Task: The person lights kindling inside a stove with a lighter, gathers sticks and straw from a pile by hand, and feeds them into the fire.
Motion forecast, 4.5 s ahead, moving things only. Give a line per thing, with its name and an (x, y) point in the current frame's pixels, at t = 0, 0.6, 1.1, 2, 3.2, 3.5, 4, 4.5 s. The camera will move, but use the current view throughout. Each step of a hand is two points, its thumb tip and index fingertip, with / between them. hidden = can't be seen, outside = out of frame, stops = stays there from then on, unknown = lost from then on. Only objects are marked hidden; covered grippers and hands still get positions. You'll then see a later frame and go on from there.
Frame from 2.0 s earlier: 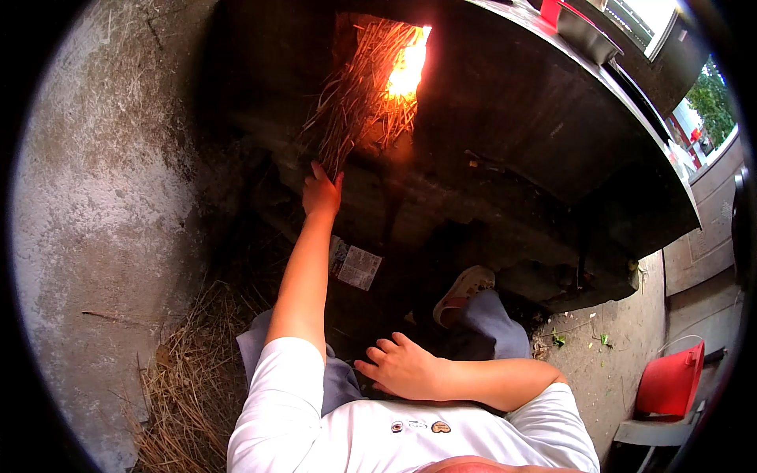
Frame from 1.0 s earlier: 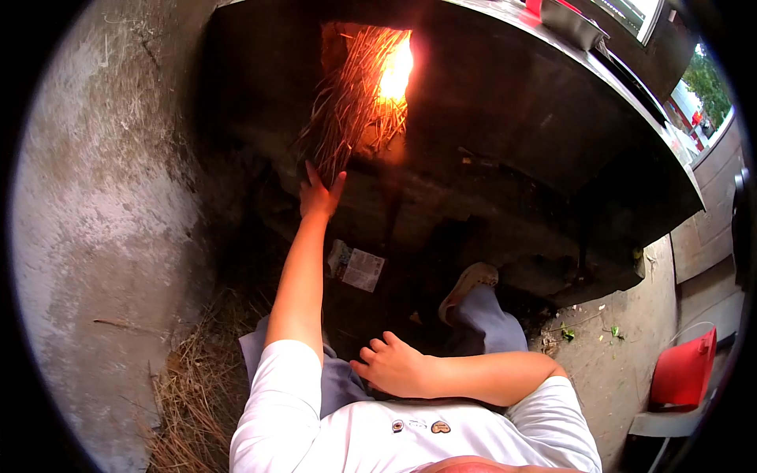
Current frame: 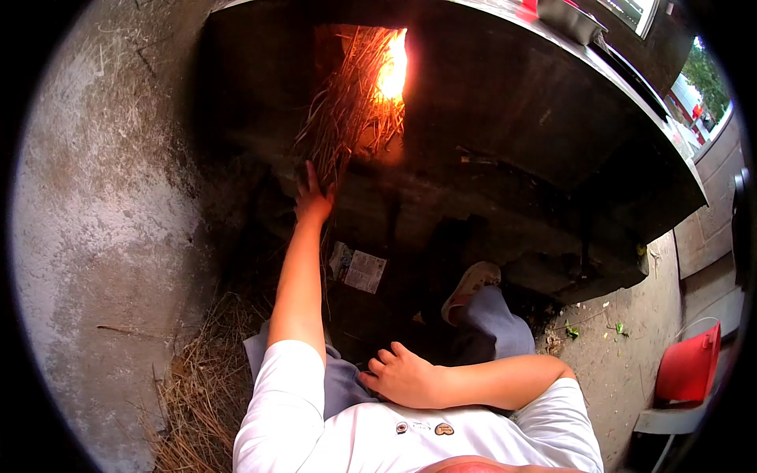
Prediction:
left hand: (333, 185)/(306, 163) (328, 189)/(316, 163) (326, 187)/(314, 163) (331, 183)/(311, 163) (270, 183)/(258, 164) (169, 335)/(151, 312) outside outside
right hand: (384, 385)/(367, 375) (382, 385)/(370, 377) (381, 386)/(370, 377) (381, 383)/(371, 374) (375, 376)/(366, 366) (373, 389)/(351, 373) (383, 395)/(354, 384) (388, 391)/(360, 380)

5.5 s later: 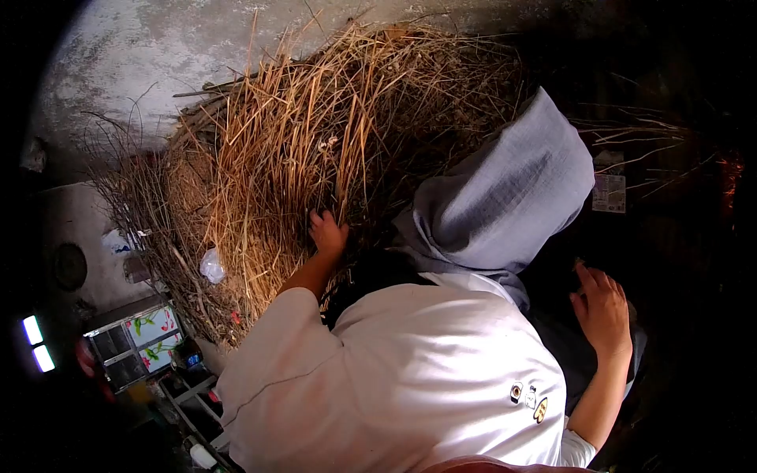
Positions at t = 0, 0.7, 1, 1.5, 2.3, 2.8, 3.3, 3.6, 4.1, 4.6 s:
bundle of long dry stalks: (305, 148) (305, 148) (289, 149) (289, 148) (381, 112) (371, 133) (383, 143) (385, 137) (393, 130) (363, 77)
left hand: (343, 226)/(325, 216) (316, 223)/(271, 214) (313, 214)/(272, 204) (297, 211)/(270, 203) (380, 131)/(351, 116) (339, 174)/(307, 159) (372, 207)/(337, 165) (369, 197)/(335, 163) (360, 191)/(335, 167) (336, 137)/(302, 105)

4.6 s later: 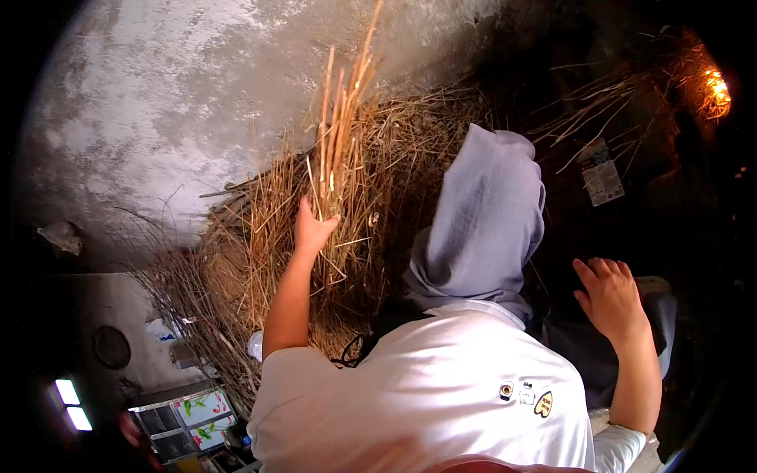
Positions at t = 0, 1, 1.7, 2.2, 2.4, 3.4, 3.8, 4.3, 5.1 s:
bundle of long dry stalks: (332, 166) (370, 193) (336, 185) (330, 181) (335, 186) (338, 170) (403, 154) (436, 142) (309, 84)
left hand: (337, 214)/(306, 194) (359, 237)/(343, 227) (327, 233)/(317, 228) (314, 215)/(311, 207) (314, 211)/(309, 205) (335, 208)/(329, 192) (403, 223)/(378, 183) (422, 259)/(378, 205) (328, 155)/(321, 141)
right hand: (582, 294)/(581, 261) (576, 296)/(573, 263) (577, 292)/(574, 259) (568, 265)/(568, 244) (536, 249)/(541, 243) (365, 228)/(399, 186) (379, 194)/(391, 170) (410, 172)/(407, 163) (477, 157)/(465, 145)

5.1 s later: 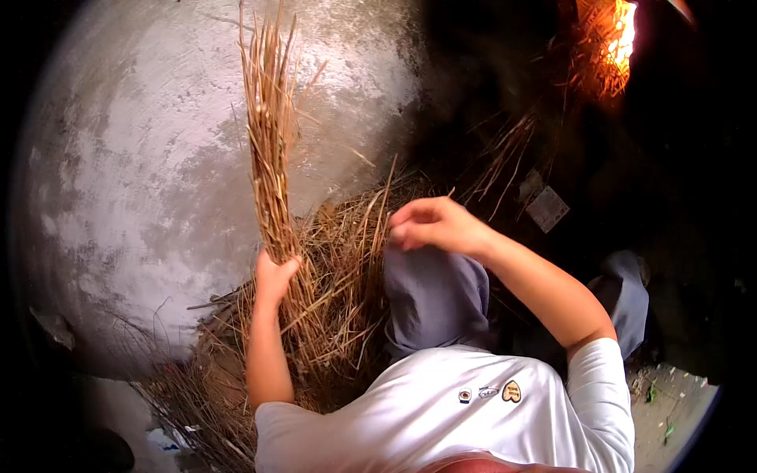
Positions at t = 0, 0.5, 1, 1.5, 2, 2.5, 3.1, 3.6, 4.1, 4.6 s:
bundle of long dry stalks: (273, 201) (229, 143) (276, 135) (325, 171) (362, 164) (346, 174) (394, 193) (385, 198) (393, 216) (393, 225)
left hand: (297, 257)/(290, 247) (255, 189)/(248, 173) (293, 204)/(288, 188) (351, 238)/(329, 198) (374, 236)/(358, 200) (348, 258)/(344, 245) (360, 292)/(364, 270) (349, 276)/(351, 248) (356, 290)/(361, 264) (364, 302)/(365, 284)
right hand: (399, 232)/(392, 226) (390, 230)/(353, 176) (381, 225)/(376, 220) (349, 201)/(339, 177) (379, 204)/(367, 174) (493, 129)/(492, 56) (471, 113)/(426, 63) (458, 149)/(425, 102) (464, 202)/(475, 178) (461, 211)/(485, 196)

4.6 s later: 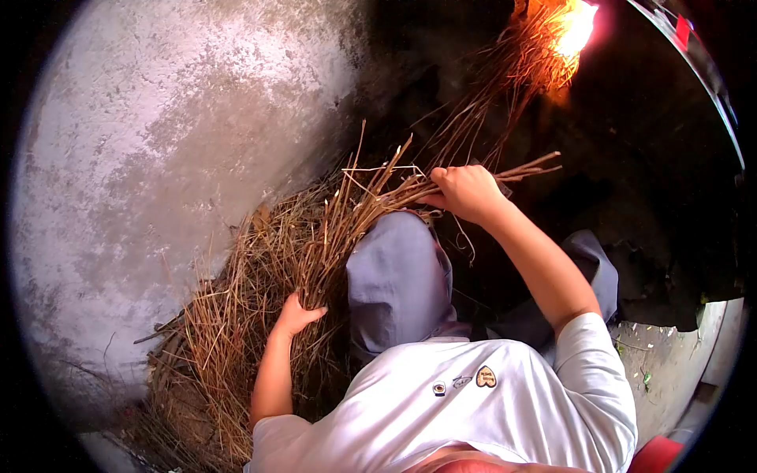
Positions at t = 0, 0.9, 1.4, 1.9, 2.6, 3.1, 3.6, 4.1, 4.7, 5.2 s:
bundle of long dry stalks: (348, 225) (337, 213) (340, 93) (432, 61) (530, 67) (530, 44) (536, 36) (541, 35) (561, 47) (561, 47)
left hand: (325, 311)/(321, 291) (323, 299)/(315, 287) (322, 190)/(308, 178) (393, 149)/(375, 129) (470, 134)/(460, 89) (500, 86)/(498, 48) (496, 48)/(506, 15) (528, 49)/(539, 22) (525, 214)/(538, 195) (467, 252)/(480, 235)
right hand: (424, 203)/(448, 186) (418, 208)/(436, 198) (441, 92)/(448, 103) (493, 92)/(484, 105) (485, 88)/(475, 87) (500, 55)/(492, 64) (542, 24)/(539, 37) (593, 215)/(605, 192) (632, 299)/(621, 291) (619, 309)/(622, 303)

